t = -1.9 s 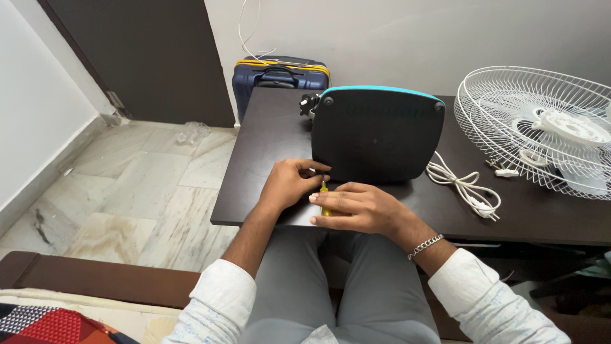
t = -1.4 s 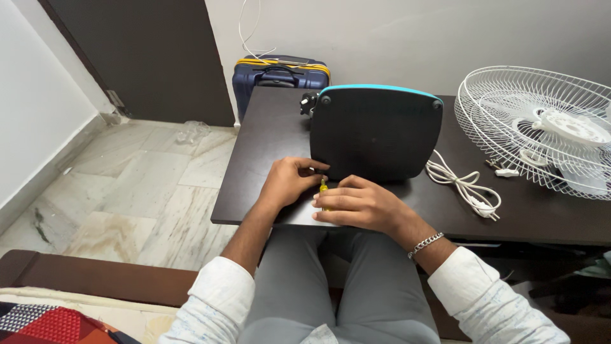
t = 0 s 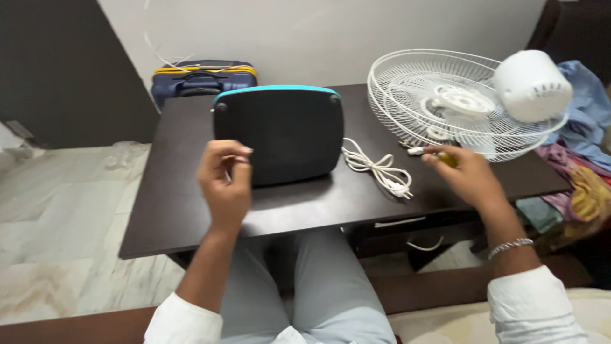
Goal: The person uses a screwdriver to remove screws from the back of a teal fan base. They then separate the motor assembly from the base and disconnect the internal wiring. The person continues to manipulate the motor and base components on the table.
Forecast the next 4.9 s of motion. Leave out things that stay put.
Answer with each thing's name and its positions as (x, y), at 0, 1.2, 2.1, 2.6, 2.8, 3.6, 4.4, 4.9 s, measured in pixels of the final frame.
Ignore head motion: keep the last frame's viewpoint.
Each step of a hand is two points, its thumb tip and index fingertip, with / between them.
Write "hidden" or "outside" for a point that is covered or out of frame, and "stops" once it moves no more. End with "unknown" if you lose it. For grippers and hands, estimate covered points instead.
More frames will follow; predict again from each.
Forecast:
yellow-handled screwdriver: (445, 159) (360, 159) (349, 168) (349, 169) (349, 168) (345, 155) (333, 166) (334, 171)
left hand: (242, 160)/(244, 155) (317, 175)/(318, 162) (308, 173)/(308, 157) (308, 173)/(308, 156) (308, 174)/(307, 157) (309, 175)/(308, 157) (314, 172)/(318, 162) (313, 176)/(311, 171)
right hand: (425, 160)/(425, 151) (341, 165)/(342, 155) (333, 172)/(334, 164) (334, 174)/(334, 165) (332, 173)/(335, 163) (331, 161)/(340, 139) (322, 172)/(326, 142) (321, 175)/(325, 150)

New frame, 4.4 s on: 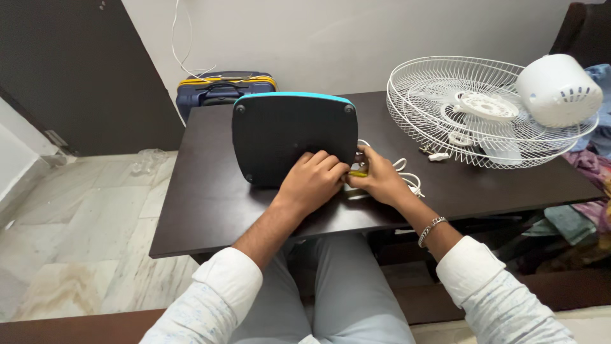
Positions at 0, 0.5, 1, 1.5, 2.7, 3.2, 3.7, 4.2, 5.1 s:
yellow-handled screwdriver: (358, 173) (358, 178) (362, 175) (360, 175) (358, 175) (356, 175) (361, 170) (367, 173) (363, 214)
left hand: (341, 179)/(344, 169) (339, 182)/(338, 178) (339, 180)/(340, 174) (338, 181)/(338, 174) (332, 185)/(339, 173) (335, 182)/(334, 176) (336, 183)/(337, 173) (341, 185)/(340, 172) (343, 183)/(343, 176)
right hand: (347, 178)/(351, 149) (346, 182)/(349, 157) (348, 178)/(349, 153) (346, 180)/(347, 155) (344, 179)/(348, 156) (342, 180)/(351, 155) (347, 179)/(355, 153) (350, 180)/(351, 156) (344, 207)/(358, 202)

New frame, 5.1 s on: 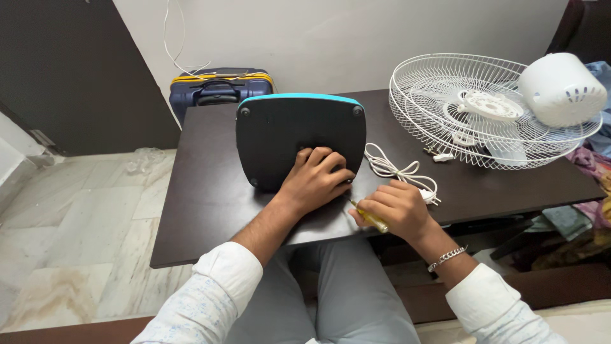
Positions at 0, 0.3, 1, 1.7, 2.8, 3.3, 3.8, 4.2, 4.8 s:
yellow-handled screwdriver: (368, 217) (377, 207) (371, 209) (370, 209) (359, 204) (359, 201) (358, 197) (360, 196) (363, 197)
left hand: (347, 184)/(347, 177) (347, 184)/(345, 179) (346, 184)/(345, 179) (346, 185)/(345, 179) (346, 184)/(345, 182) (329, 129)/(326, 105) (301, 90)/(277, 98) (304, 94)/(279, 102) (305, 95)/(280, 103)
right hand: (350, 209)/(364, 205) (366, 201)/(369, 197) (362, 204)/(362, 198) (362, 205)/(364, 202) (365, 224)/(348, 224) (362, 223)/(346, 218) (358, 228)/(347, 216) (362, 217)/(351, 213) (365, 210)/(353, 213)

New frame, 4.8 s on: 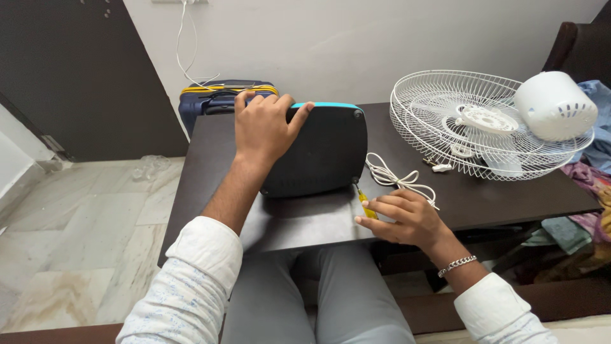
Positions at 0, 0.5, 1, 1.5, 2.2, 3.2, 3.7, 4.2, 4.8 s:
right hand: (368, 216)/(355, 219) (368, 210)/(363, 208) (370, 213)/(362, 209) (373, 210)/(364, 208) (373, 208)/(361, 207) (370, 213)/(362, 210) (369, 210)/(360, 216) (377, 209)/(368, 203) (378, 216)/(370, 206)

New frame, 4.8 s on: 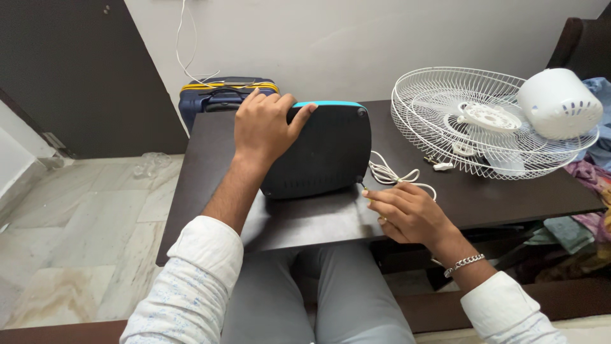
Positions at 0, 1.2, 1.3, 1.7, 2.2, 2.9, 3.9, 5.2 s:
yellow-handled screwdriver: (372, 201) (374, 199) (374, 200) (375, 201) (391, 203) (400, 213) (396, 204) (479, 152)
left hand: (313, 105)/(289, 108) (309, 104)/(282, 113) (310, 104)/(281, 113) (311, 104)/(283, 112) (313, 107)/(287, 113) (361, 190)/(364, 173) (355, 184)/(355, 177) (287, 142)/(258, 103)
right hand: (379, 215)/(371, 205) (382, 208)/(369, 204) (383, 210)/(369, 207) (386, 210)/(372, 210) (389, 212)/(402, 200) (383, 212)/(396, 209) (382, 197)/(380, 190) (447, 120)/(439, 118)

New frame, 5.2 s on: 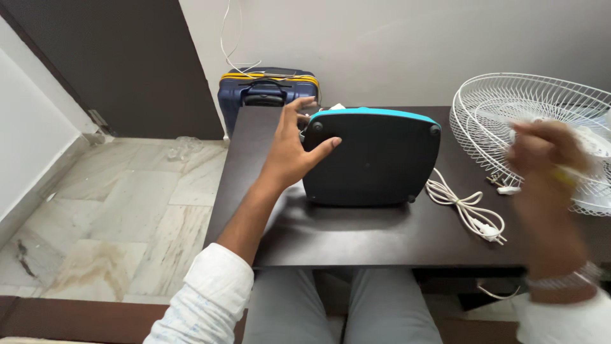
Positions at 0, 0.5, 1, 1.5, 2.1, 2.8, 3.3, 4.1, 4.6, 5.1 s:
yellow-handled screwdriver: (561, 176) (436, 131) (414, 161) (449, 141) (495, 193) (455, 128) (491, 222) (479, 141) (409, 179) (474, 129)
teal fan base with black underside: (370, 159) (366, 152) (329, 169) (336, 170) (381, 176) (399, 205) (395, 211) (402, 163) (400, 156) (419, 125)
metal fan motor with shaft: hidden hidden (320, 117) (323, 117) (325, 122) (320, 130) (320, 132) (302, 138) (302, 145) (270, 164)
bundled white power cord: (464, 205) (464, 205) (470, 206) (460, 203) (477, 207) (417, 143) (422, 137) stops
left hand: (336, 142)/(310, 99) (331, 148)/(320, 118) (288, 159)/(295, 120) (295, 159)/(302, 123) (346, 180)/(326, 141) (361, 218)/(336, 177) (322, 149)/(324, 100) (311, 163)/(301, 119) (308, 172)/(300, 130) (274, 197)/(268, 145)
right hand: (525, 135)/(513, 130) (416, 130)/(405, 133) (398, 172)/(407, 155) (432, 142)/(424, 149) (477, 221)/(505, 201) (429, 129)/(439, 129) (463, 226)/(479, 191) (451, 135)/(470, 123) (358, 196)/(405, 167) (431, 150)/(473, 120)

